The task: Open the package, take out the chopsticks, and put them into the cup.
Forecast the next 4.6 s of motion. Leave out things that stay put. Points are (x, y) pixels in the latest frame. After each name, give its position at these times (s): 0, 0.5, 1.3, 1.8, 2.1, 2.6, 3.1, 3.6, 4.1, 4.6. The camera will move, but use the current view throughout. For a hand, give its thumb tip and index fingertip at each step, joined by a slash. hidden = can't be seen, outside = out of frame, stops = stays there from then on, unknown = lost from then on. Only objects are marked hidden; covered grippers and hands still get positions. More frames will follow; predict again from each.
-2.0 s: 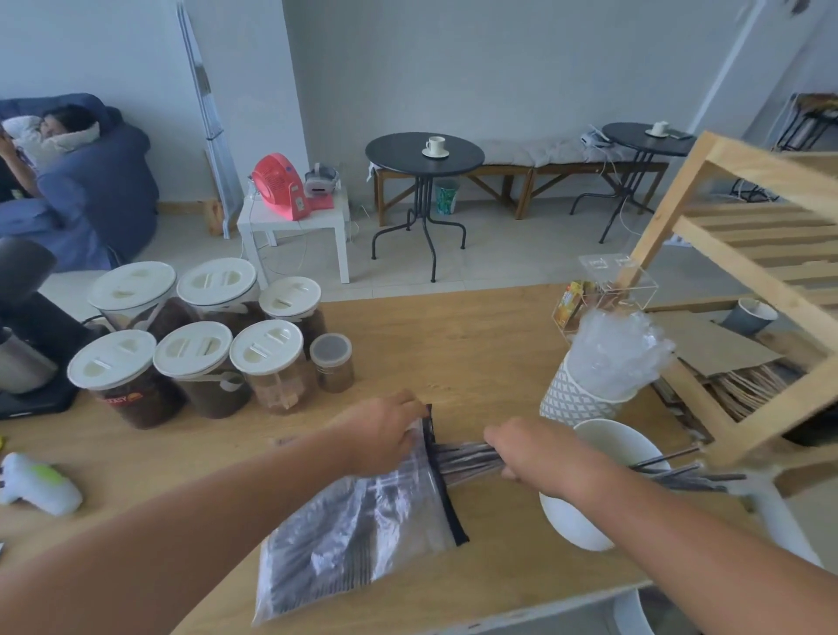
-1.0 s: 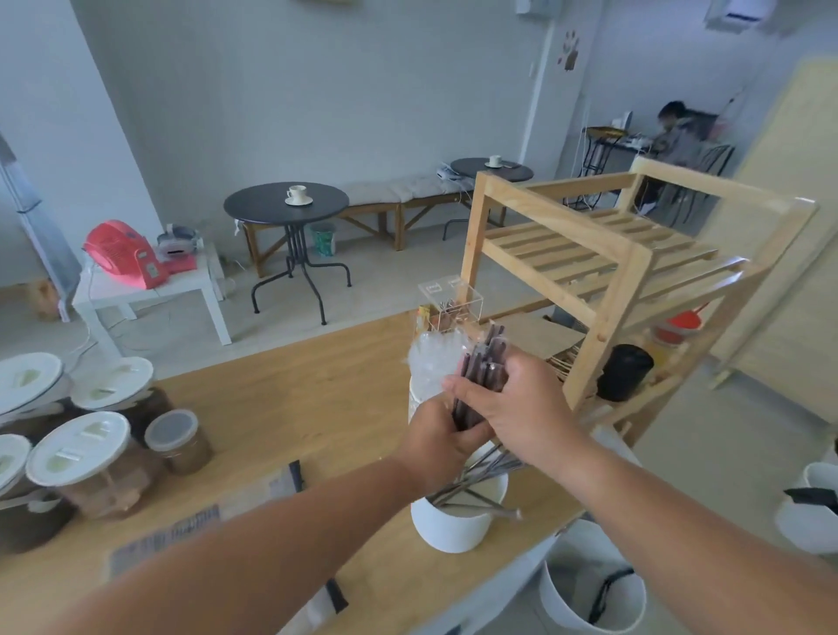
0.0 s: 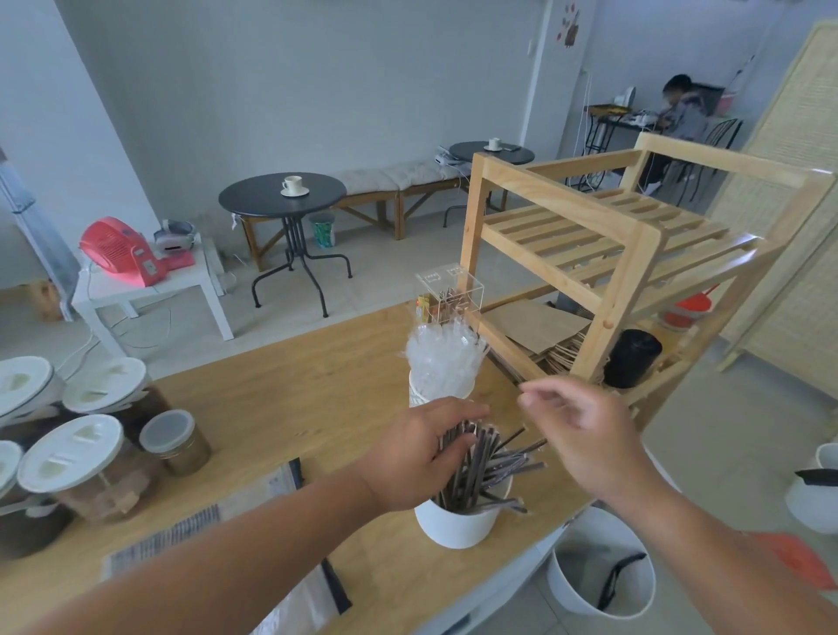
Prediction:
clear plastic zip bag: (242, 524) (242, 524) (242, 524) (212, 612) (222, 596) (210, 601) (202, 594) (152, 620) outside (119, 538)
bunch of dark chopsticks: (471, 469) (467, 457) (439, 445) (431, 447) stops
bunch of dark chopsticks: hidden hidden hidden hidden hidden hidden hidden (292, 534) (259, 440) (214, 362)
left hand: (466, 431)/(486, 403) (450, 409)/(462, 387) (393, 390)/(405, 385) (276, 445)/(291, 441) (240, 511)/(248, 480) (245, 488)/(252, 490) (247, 477)/(259, 480) (176, 517)/(205, 503) (131, 520)/(138, 499) (255, 434)/(235, 391)
right hand: (521, 401)/(517, 387) (444, 503)/(510, 382) (413, 477)/(483, 347) (327, 551)/(321, 526) (332, 505)/(318, 500) (292, 526)/(268, 507) (288, 523)/(272, 499) (316, 523)/(314, 522) (316, 439)/(306, 442) (266, 387)/(273, 379)

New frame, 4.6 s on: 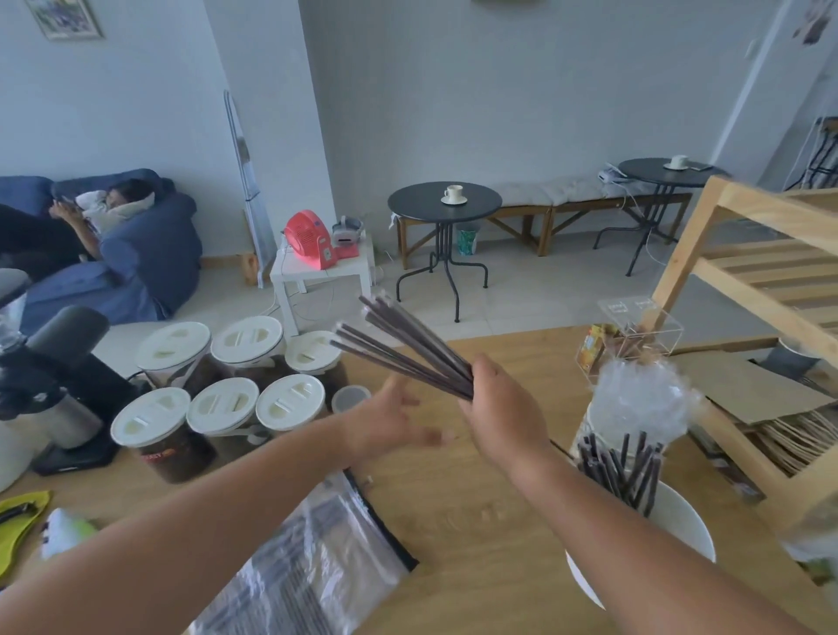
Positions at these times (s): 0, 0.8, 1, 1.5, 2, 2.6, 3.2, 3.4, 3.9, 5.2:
clear plastic zip bag: (312, 570) (312, 570) (312, 570) (312, 570) (312, 570) (312, 570) (312, 570) (312, 570) (312, 570) (281, 587)
bunch of dark chopsticks: (419, 356) (783, 362) (723, 432) (674, 504) hidden hidden hidden hidden hidden hidden
left hand: (456, 436)/(427, 386) outside (821, 409)/(790, 383) (719, 485)/(669, 399) (668, 466)/(652, 404) (698, 494)/(673, 436) (690, 480)/(671, 433) (678, 476)/(691, 437) (684, 472)/(702, 457) (287, 482)/(301, 471)
right hand: (458, 390)/(467, 385) (697, 427)/(708, 447) (658, 488)/(686, 511) (637, 513)/(640, 469) (650, 477)/(640, 434) (709, 478)/(699, 421) (693, 473)/(670, 418) (682, 464)/(647, 441) (689, 473)/(662, 426) (374, 504)/(341, 472)

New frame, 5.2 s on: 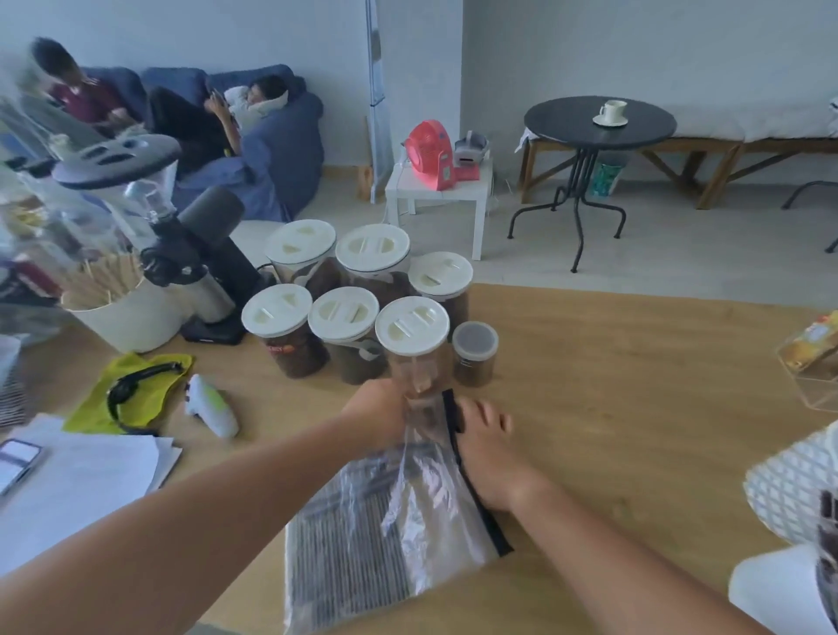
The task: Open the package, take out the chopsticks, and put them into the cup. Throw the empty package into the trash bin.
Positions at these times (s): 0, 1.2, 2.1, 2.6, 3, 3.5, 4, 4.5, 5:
clear plastic zip bag: (386, 517) (704, 627) (704, 627) (704, 627) (704, 627) (704, 627) (704, 627) outside hidden
plain white cup: (783, 592) (783, 592) (783, 592) (783, 592) (783, 592) (783, 592) outside outside outside
left hand: (397, 408)/(410, 400) (836, 475)/outside outside outside outside (712, 532)/(754, 471) outside/(804, 567) (435, 450)/(462, 441) (504, 446)/(511, 442)
right hand: (481, 455)/(450, 410) outside outside outside outside outside outside outside (585, 616)/(598, 514)

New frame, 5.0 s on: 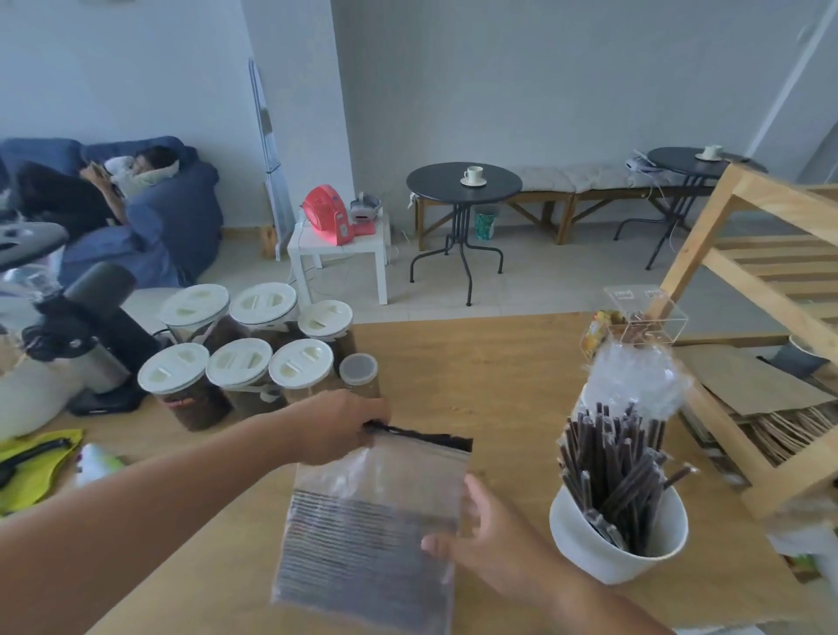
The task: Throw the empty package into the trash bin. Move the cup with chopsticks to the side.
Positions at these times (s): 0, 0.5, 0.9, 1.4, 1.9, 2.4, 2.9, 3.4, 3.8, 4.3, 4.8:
clear plastic zip bag: (373, 530) (471, 440) (610, 458) outside outside outside outside outside outside outside hidden
left hand: (370, 439)/(374, 434) (426, 380)/(420, 368) (537, 404)/(559, 358) outside outside outside outside outside outside (674, 409)/(667, 369) (539, 483)/(551, 457)
right hand: (417, 532)/(438, 472) (532, 408)/(501, 381) (638, 396)/(594, 401) outside outside outside outside outside outside (744, 589)/(708, 461) (623, 563)/(620, 458)

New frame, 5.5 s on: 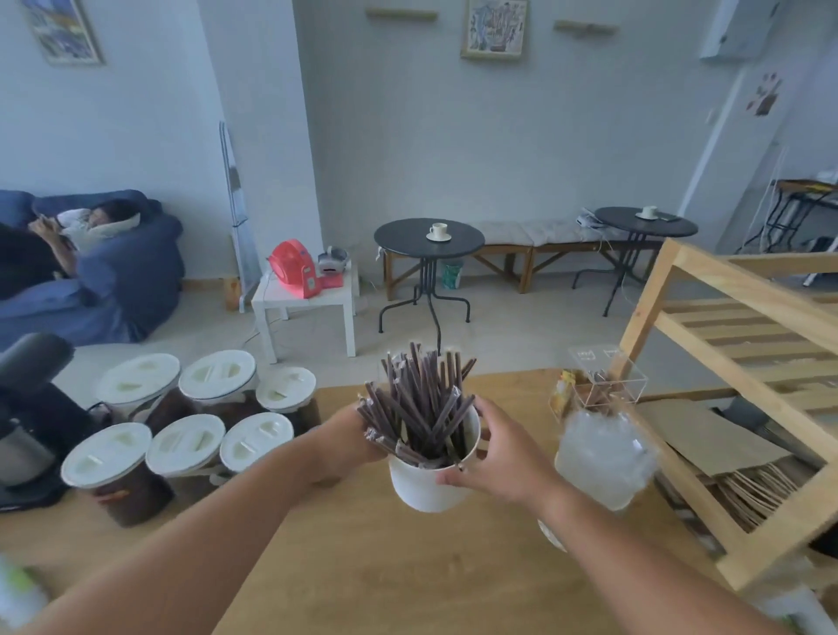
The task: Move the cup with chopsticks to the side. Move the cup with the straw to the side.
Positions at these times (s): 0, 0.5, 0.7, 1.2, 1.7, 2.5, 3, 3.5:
plain white cup: (433, 469) (407, 425) (411, 429) (414, 428) (419, 421) stops
patterned cup of clear wrapped straws: (596, 474) (596, 474) (596, 474) (596, 474) (596, 474) (596, 494) (568, 468) (521, 400)
left hand: (393, 450)/(409, 432) (376, 409)/(386, 408) (384, 408)/(393, 404) (380, 412)/(392, 394) (471, 477)/(459, 438) (574, 522)/(556, 454) (555, 488)/(547, 429) (520, 428)/(530, 388)
right hand: (428, 480)/(449, 400) (404, 433)/(418, 375) (409, 433)/(422, 383) (422, 441)/(432, 380) (478, 502)/(499, 427) (606, 534)/(618, 469) (577, 502)/(587, 451) (528, 432)/(531, 392)

